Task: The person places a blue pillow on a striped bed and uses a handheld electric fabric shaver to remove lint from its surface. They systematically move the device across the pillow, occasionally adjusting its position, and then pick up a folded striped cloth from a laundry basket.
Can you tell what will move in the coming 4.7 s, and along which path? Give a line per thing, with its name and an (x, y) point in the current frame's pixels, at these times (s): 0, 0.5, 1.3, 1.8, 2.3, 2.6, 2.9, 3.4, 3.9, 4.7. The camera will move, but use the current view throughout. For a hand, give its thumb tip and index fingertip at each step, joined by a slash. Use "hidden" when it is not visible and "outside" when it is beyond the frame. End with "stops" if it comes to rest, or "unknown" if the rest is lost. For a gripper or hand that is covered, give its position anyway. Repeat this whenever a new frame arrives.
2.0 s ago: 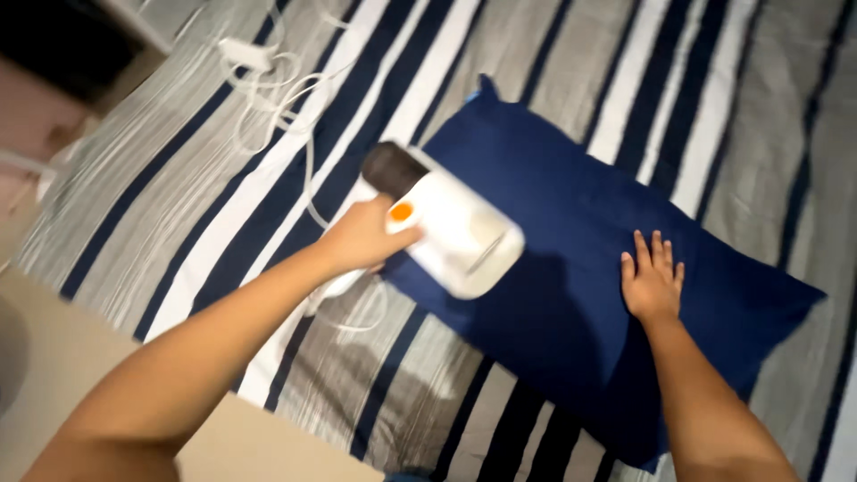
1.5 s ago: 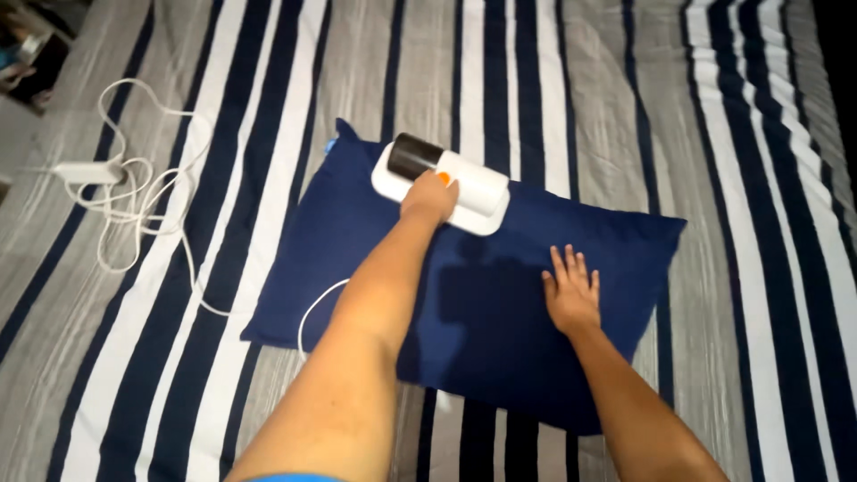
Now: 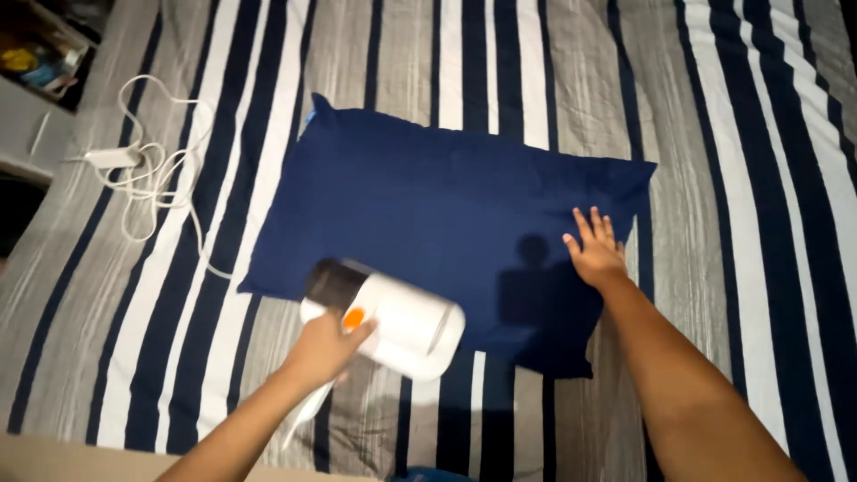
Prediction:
white handheld fabric shaver: (382, 319) (501, 137) (478, 217) (455, 304) (444, 355) (532, 264) (584, 174) (589, 218) (536, 320) (418, 310)
left hand: (375, 323)/(345, 332) (515, 122)/(499, 139) (486, 227)/(459, 233) (459, 337)/(426, 323) (455, 379)/(426, 376) (534, 272)/(501, 268) (609, 172)/(582, 173) (608, 237)/(577, 234) (539, 362)/(513, 345) (409, 338)/(383, 330)
right hand: (563, 238)/(575, 209) (566, 247)/(586, 219) (573, 274)/(585, 242) (571, 296)/(584, 265) (579, 295)/(586, 265) (635, 272)/(643, 248) (686, 296)/(690, 275) (675, 300)/(679, 276) (662, 296)/(661, 275) (549, 239)/(551, 210)

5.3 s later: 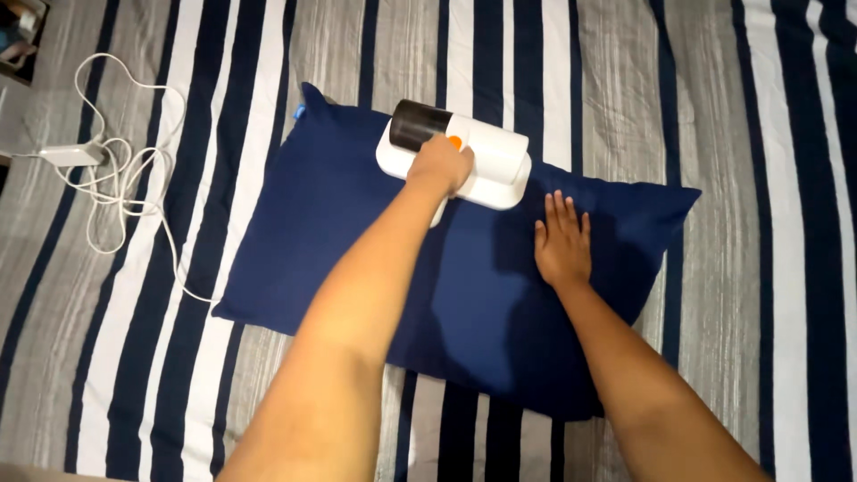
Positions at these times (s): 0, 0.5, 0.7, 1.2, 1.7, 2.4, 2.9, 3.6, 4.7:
white handheld fabric shaver: (455, 153) (392, 249) (358, 296) (265, 335) (270, 197) (252, 289) (195, 349) (145, 286) (142, 308)
navy blue pillow: (453, 257) (453, 257) (453, 257) (453, 257) (453, 257) (453, 257) (453, 257) (453, 257) (438, 301)
left hand: (468, 151)/(449, 156) (395, 280)/(370, 272) (357, 336)/(335, 328) (261, 370)/(245, 366) (267, 184)/(273, 211) (236, 294)/(247, 312) (170, 365)/(193, 370) (144, 286)/(169, 298) (346, 276)/(282, 232)
right hand: (537, 222)/(550, 194) (529, 232)/(544, 199) (531, 244)/(546, 209) (447, 211)/(458, 176) (413, 231)/(418, 198) (408, 232)/(413, 201) (412, 224)/(418, 192) (423, 209)/(433, 175) (506, 262)/(519, 262)

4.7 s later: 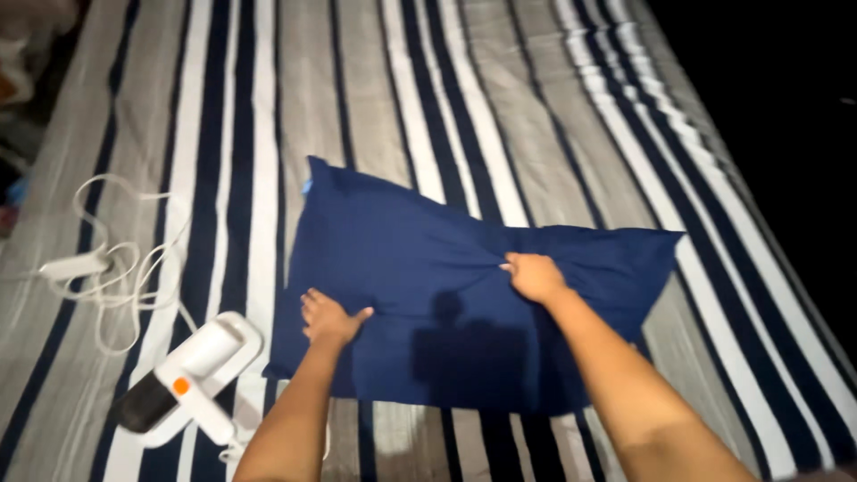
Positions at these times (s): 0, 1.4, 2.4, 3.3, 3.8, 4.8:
navy blue pillow: (462, 305) (508, 425) stops
left hand: (374, 312)/(309, 287) outside outside outside outside outside
right hand: (503, 266)/(512, 266) outside outside outside outside outside

